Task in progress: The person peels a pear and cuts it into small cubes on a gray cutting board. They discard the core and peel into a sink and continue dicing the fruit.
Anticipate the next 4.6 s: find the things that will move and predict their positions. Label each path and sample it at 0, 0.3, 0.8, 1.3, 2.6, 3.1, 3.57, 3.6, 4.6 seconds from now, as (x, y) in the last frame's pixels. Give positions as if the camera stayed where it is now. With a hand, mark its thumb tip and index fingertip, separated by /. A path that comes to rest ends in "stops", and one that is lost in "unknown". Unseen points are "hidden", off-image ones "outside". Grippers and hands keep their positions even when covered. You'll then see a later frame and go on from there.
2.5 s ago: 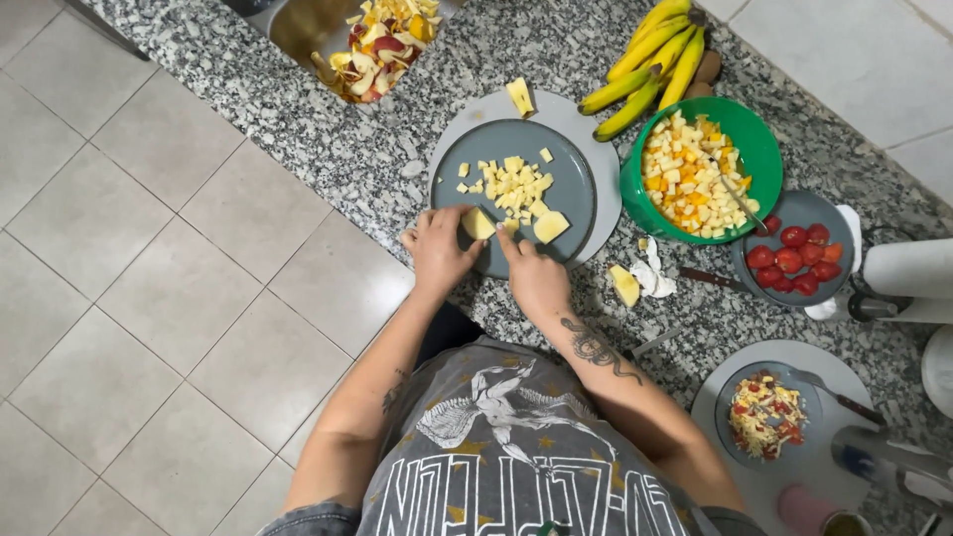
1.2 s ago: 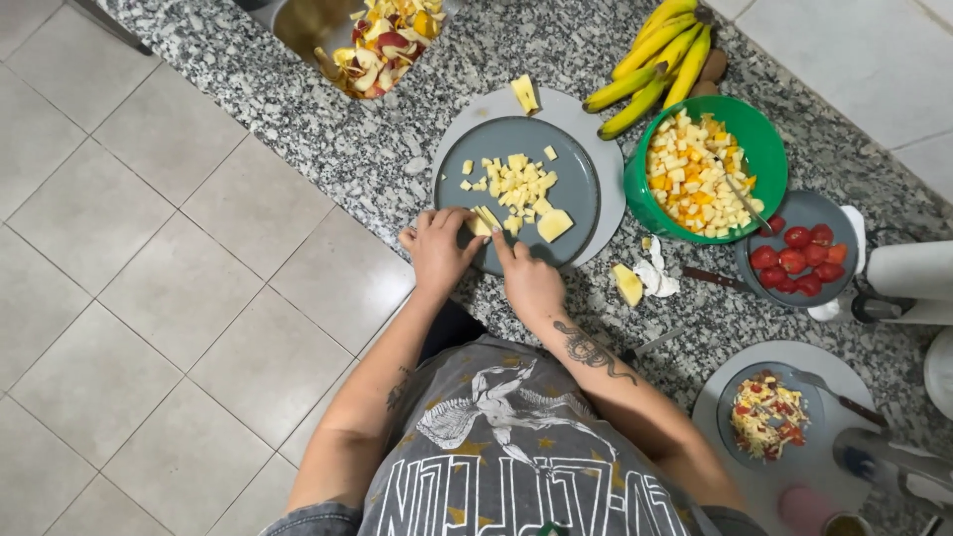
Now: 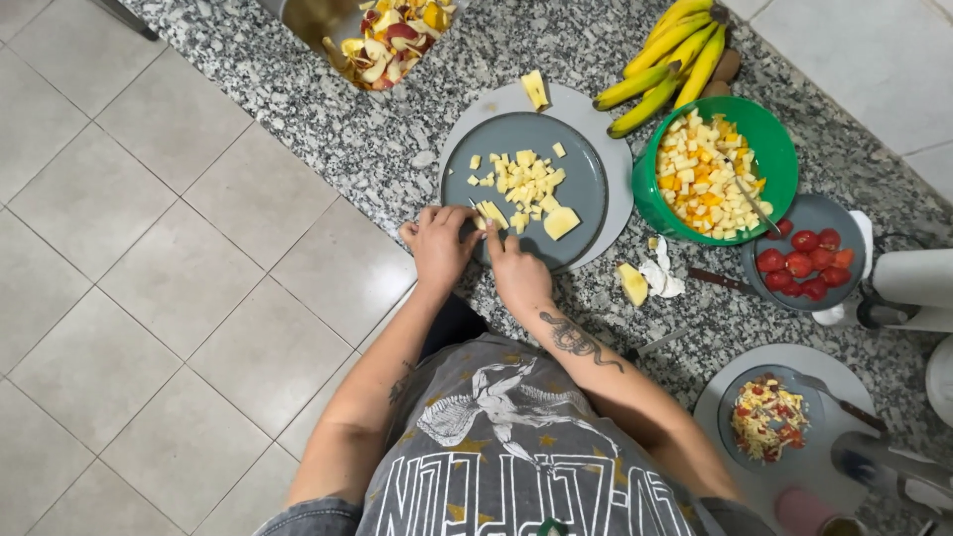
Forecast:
small kitchen knife: (484, 219) (500, 243) (528, 247) (511, 222) (492, 217) (502, 231) (485, 219) (484, 217) (480, 223)
left hand: (479, 237)/(474, 218) (479, 234)/(472, 216) (484, 239)/(495, 210) (489, 237)/(480, 208) (487, 232)/(478, 206) (486, 239)/(472, 208) (481, 234)/(471, 212) (481, 234)/(471, 213) (477, 236)/(464, 217)
right hand: (509, 258)/(492, 225) (528, 283)/(510, 251) (549, 285)/(539, 255) (526, 267)/(516, 230) (514, 258)/(498, 220) (525, 277)/(510, 240) (508, 261)/(491, 225) (510, 263)/(492, 227) (503, 267)/(489, 231)

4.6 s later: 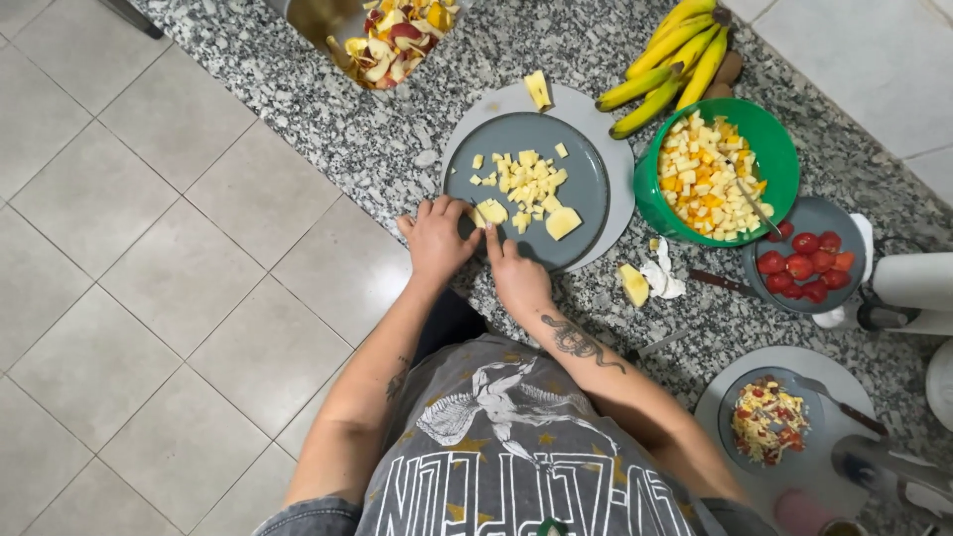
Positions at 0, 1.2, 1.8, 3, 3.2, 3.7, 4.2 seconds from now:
small kitchen knife: (484, 220) (499, 228) (613, 210) (549, 242) (525, 230) (497, 213) (510, 232)
peeled pear chunk: (563, 223) (563, 223) (572, 223) (487, 221) stops
left hand: (481, 233)/(468, 214) (482, 225)/(474, 208) (556, 250)/(572, 221) (486, 234)/(485, 202) (484, 236)/(475, 205) stops
right hand: (506, 265)/(493, 228) (531, 270)/(512, 237) (624, 251)/(623, 219) (564, 264)/(562, 251) (538, 265)/(532, 241) (517, 251)/(504, 224) (530, 270)/(519, 244)

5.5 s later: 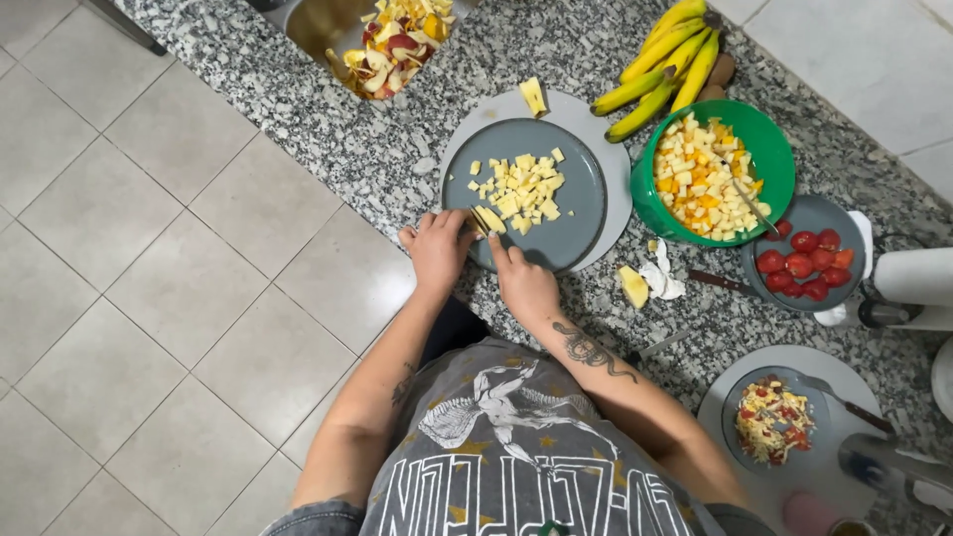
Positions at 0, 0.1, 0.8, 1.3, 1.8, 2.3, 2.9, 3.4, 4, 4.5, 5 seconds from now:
small kitchen knife: (485, 228) (484, 227) (522, 255) (513, 234) (503, 226) (506, 238) (496, 223) (505, 232) (488, 218) (490, 227) (495, 235)
left hand: (476, 235)/(466, 223) (475, 235)/(466, 224) (494, 234)/(502, 224) (485, 242)/(486, 213) (488, 237)/(482, 213) (490, 237)/(482, 214) (490, 236)/(481, 213) (492, 233)/(480, 207) (483, 233)/(475, 213) (478, 233)/(470, 214) (476, 228)/(467, 214)
right hand: (506, 268)/(494, 239) (507, 267)/(493, 239) (546, 295)/(536, 271) (531, 270)/(521, 245) (521, 266)/(513, 239) (522, 278)/(513, 249) (509, 264)/(501, 233) (524, 272)/(515, 243) (506, 261)/(496, 232) (509, 268)/(500, 239) (513, 279)/(503, 247)

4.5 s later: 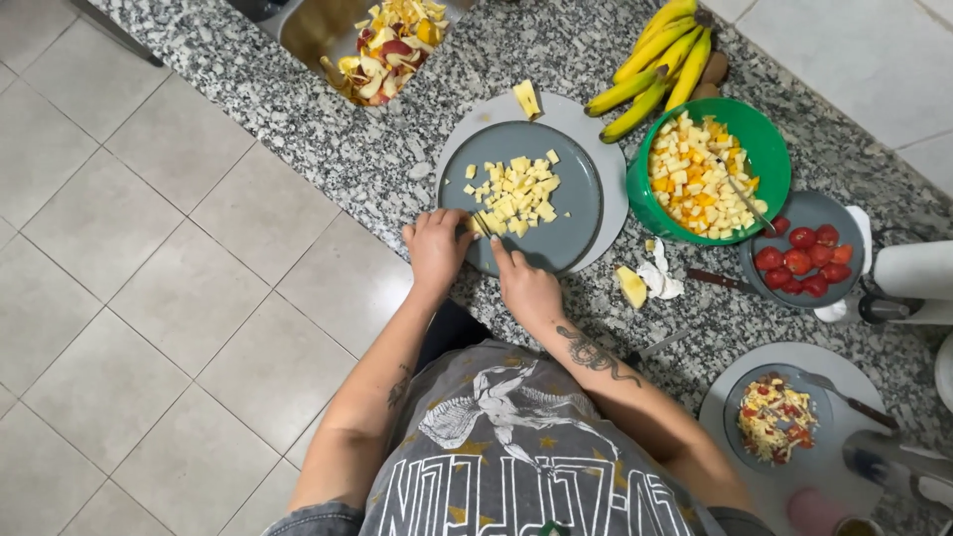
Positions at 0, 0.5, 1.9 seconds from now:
small kitchen knife: (485, 231) (491, 239) (566, 206)
left hand: (474, 237)/(465, 218) (472, 232)/(463, 217) (509, 200)/(505, 176)
right hand: (505, 271)/(496, 243) (510, 282)/(499, 250) (576, 241)/(569, 216)

